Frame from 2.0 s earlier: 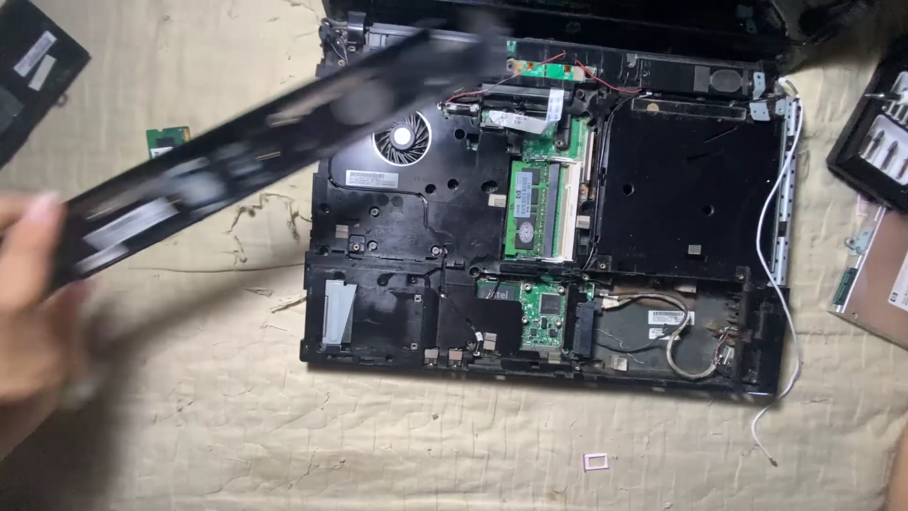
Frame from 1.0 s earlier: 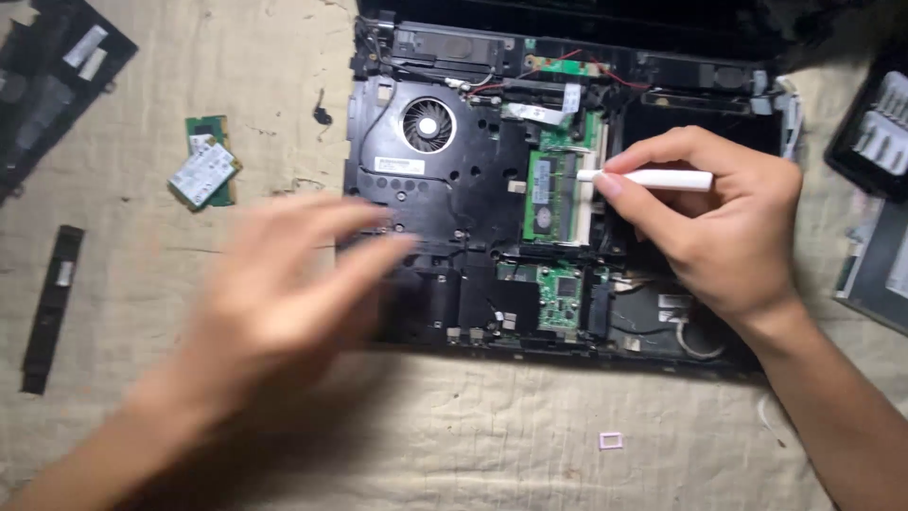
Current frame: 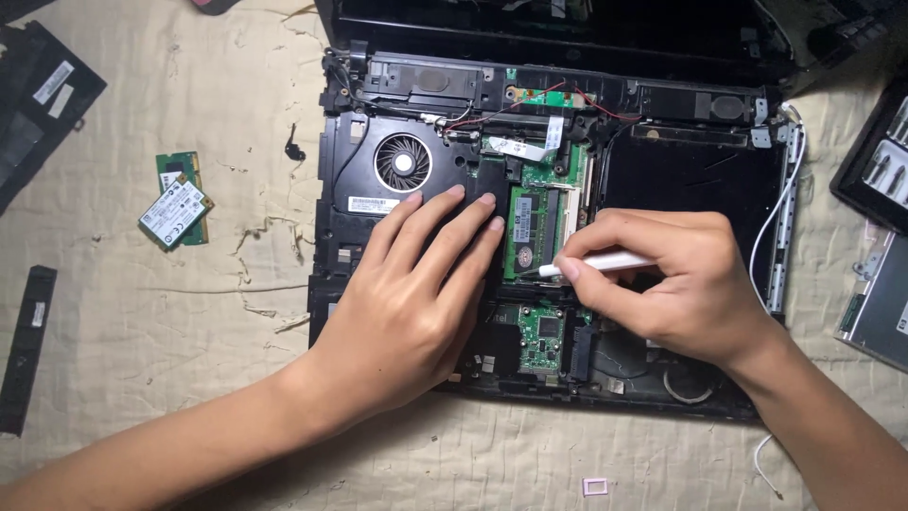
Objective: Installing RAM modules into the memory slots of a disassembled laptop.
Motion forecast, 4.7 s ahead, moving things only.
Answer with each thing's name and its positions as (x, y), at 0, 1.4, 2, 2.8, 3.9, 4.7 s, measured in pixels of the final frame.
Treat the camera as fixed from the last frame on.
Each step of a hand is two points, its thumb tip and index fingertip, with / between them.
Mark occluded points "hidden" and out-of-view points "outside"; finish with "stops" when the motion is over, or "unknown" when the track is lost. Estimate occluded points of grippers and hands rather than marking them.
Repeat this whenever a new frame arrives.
white precision screwdriver: (589, 264) (622, 223) (611, 232) (603, 223) (617, 212) (615, 213)
green RAM module with orange sticker: (529, 233) (529, 235) (528, 238) (517, 234) (513, 242) (513, 250)
left hand: (471, 286)/(496, 226) (511, 287)/(542, 232) (510, 285)/(541, 224) (514, 271)/(524, 219) (501, 252)/(502, 204) (504, 256)/(505, 209)
right hand: (558, 265)/(565, 270) (597, 209)/(603, 223) (586, 220)/(592, 235) (588, 221)/(584, 221) (602, 203)/(599, 209) (597, 204)/(595, 211)

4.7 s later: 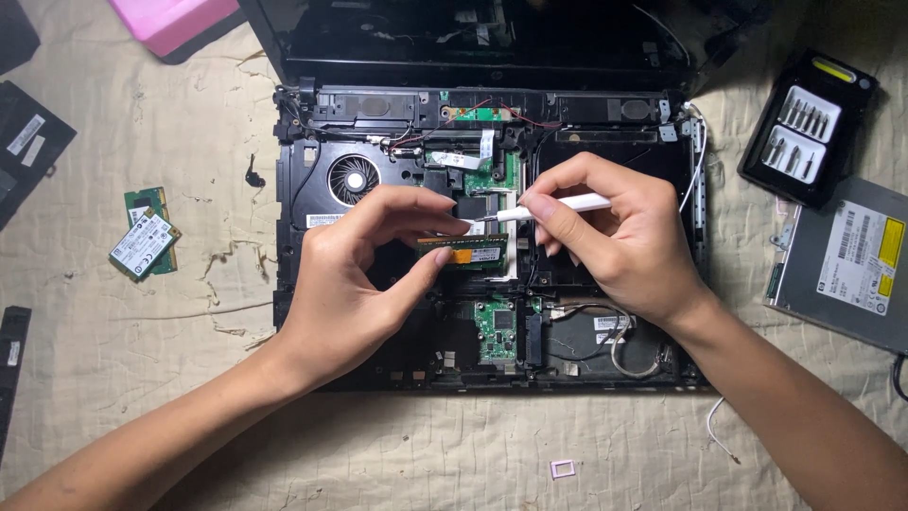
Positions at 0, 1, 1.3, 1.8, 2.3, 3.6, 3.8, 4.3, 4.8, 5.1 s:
white precision screwdriver: (546, 209) (542, 210) (542, 211) (549, 227) (535, 254) (537, 230) (535, 231) (536, 230) (537, 228) (545, 213)
green RAM module with orange sticker: (463, 250) (461, 252) (454, 256) (437, 251) (417, 269) (136, 206) (124, 217) (88, 250) stops
green RAM module with white label: (150, 227) (150, 227) (150, 227) (150, 227) (150, 227) (150, 227) (151, 216) (130, 224) (327, 294) (480, 251)
small wireless card with white label: (143, 244) (143, 244) (143, 244) (143, 244) (143, 244) (143, 244) (122, 222) (123, 239) (125, 256) (125, 267)
left hand: (451, 253)/(446, 211) (449, 253)/(444, 208) (449, 255)/(444, 209) (424, 228)/(417, 198) (419, 225)/(407, 201) (168, 253)/(94, 207) (159, 234)/(113, 203) (129, 223)/(97, 238) (303, 291)/(306, 265) (463, 243)/(452, 233)
right hand: (529, 202)/(530, 208) (527, 205)/(528, 210) (528, 204)/(528, 209) (538, 205)/(525, 220) (521, 255)/(512, 248) (522, 221)/(516, 235) (522, 223)/(516, 236) (520, 221)/(517, 238) (521, 220)/(516, 234) (528, 204)/(523, 215)

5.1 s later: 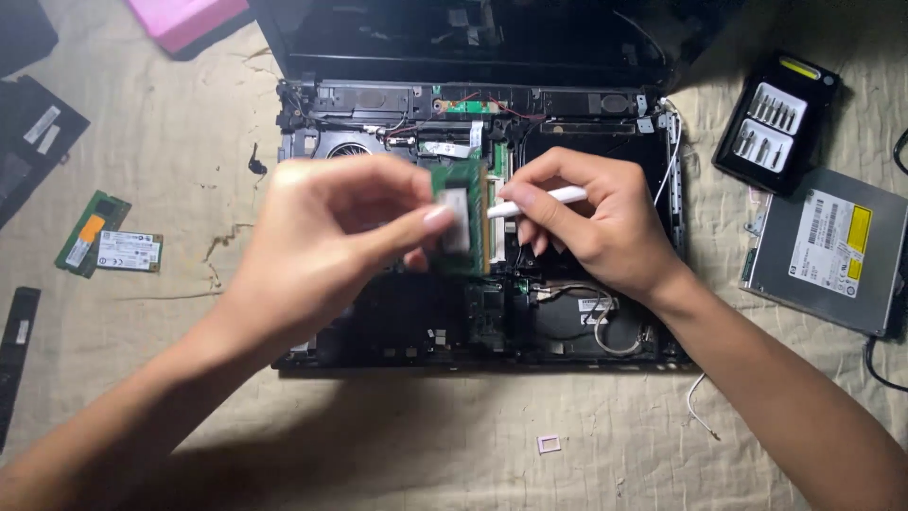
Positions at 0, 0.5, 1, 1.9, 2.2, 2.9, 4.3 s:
left hand: (450, 224)/(440, 217) (426, 235)/(419, 223) (432, 243)/(416, 217) (440, 244)/(421, 201) stops

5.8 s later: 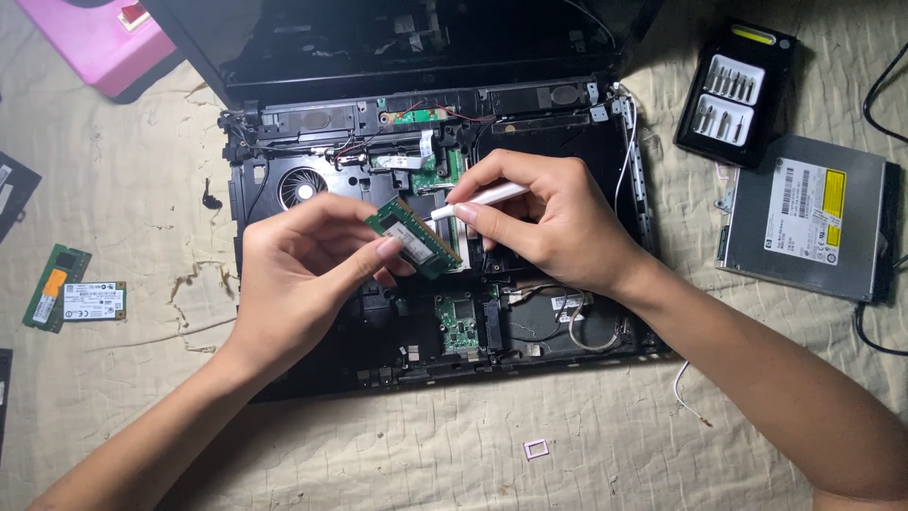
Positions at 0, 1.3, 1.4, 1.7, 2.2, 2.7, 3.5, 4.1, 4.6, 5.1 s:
green RAM module with white label: (414, 237) (396, 220) (390, 217) (395, 222) (398, 225) (393, 227) (403, 234) (406, 239) stops
left hand: (395, 248)/(384, 227) (386, 233)/(354, 209) (380, 228)/(345, 208) (377, 226)/(353, 214) (381, 231)/(358, 217) (372, 224)/(355, 213) (384, 235)/(367, 220) (388, 240)/(374, 222) stops
right hand: (460, 214)/(452, 207) (465, 197)/(447, 218) stops

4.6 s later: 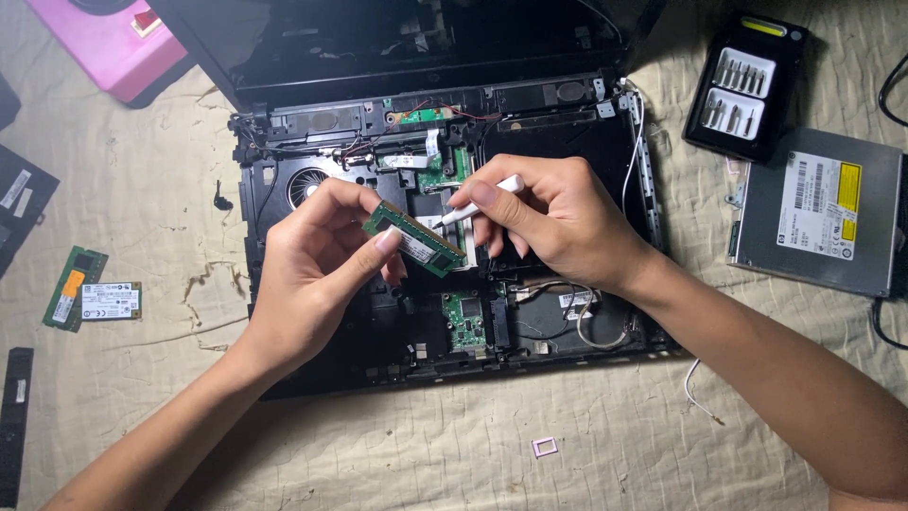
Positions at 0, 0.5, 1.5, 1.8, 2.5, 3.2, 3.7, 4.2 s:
white precision screwdriver: (474, 203) (473, 203) (481, 215) (481, 213) (483, 214) (496, 185) (518, 178) (490, 214)
green RAM module with white label: (414, 238) (413, 239) (412, 237) (417, 231) (429, 251) (437, 221) (424, 244) (419, 268)
left hand: (395, 238)/(381, 224) (395, 240)/(381, 222) (394, 238)/(379, 222) (404, 249)/(371, 253) (399, 258)/(383, 286) (411, 269)/(348, 209) (411, 252)/(412, 242) (412, 245)/(427, 215)
right hand: (472, 191)/(454, 213) (472, 192)/(454, 213) (464, 214)/(469, 224) (460, 221)/(462, 218) (465, 251)/(467, 228) (481, 217)/(494, 196) (501, 174)/(499, 189) (469, 230)/(457, 218)

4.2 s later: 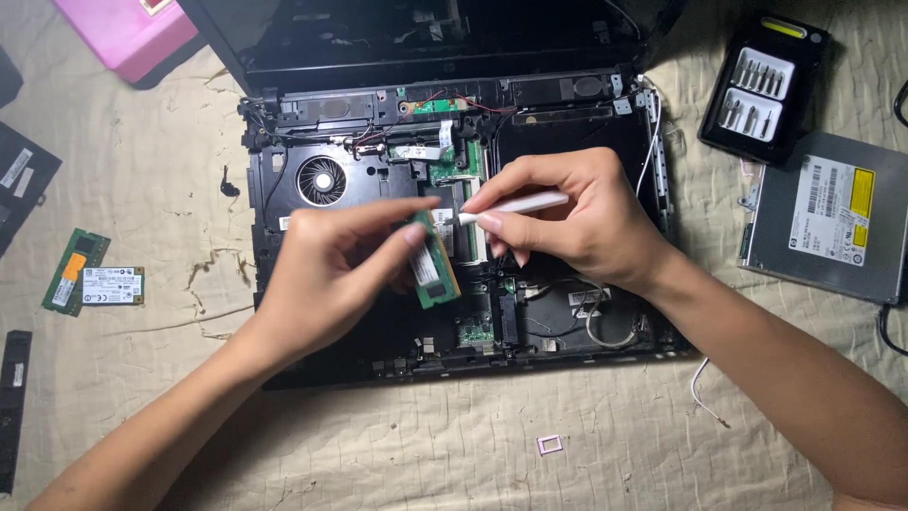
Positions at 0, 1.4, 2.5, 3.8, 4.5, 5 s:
white precision screwdriver: (505, 209) (495, 222) (487, 232) (498, 240) stops
left hand: (424, 237)/(439, 208) (438, 260)/(442, 209) (439, 259)/(445, 213) (433, 256)/(429, 184) (439, 264)/(427, 220) (438, 264)/(432, 221)
right hand: (483, 225)/(471, 212) (465, 227)/(475, 216) (461, 229)/(472, 220) (486, 228)/(481, 212) stops

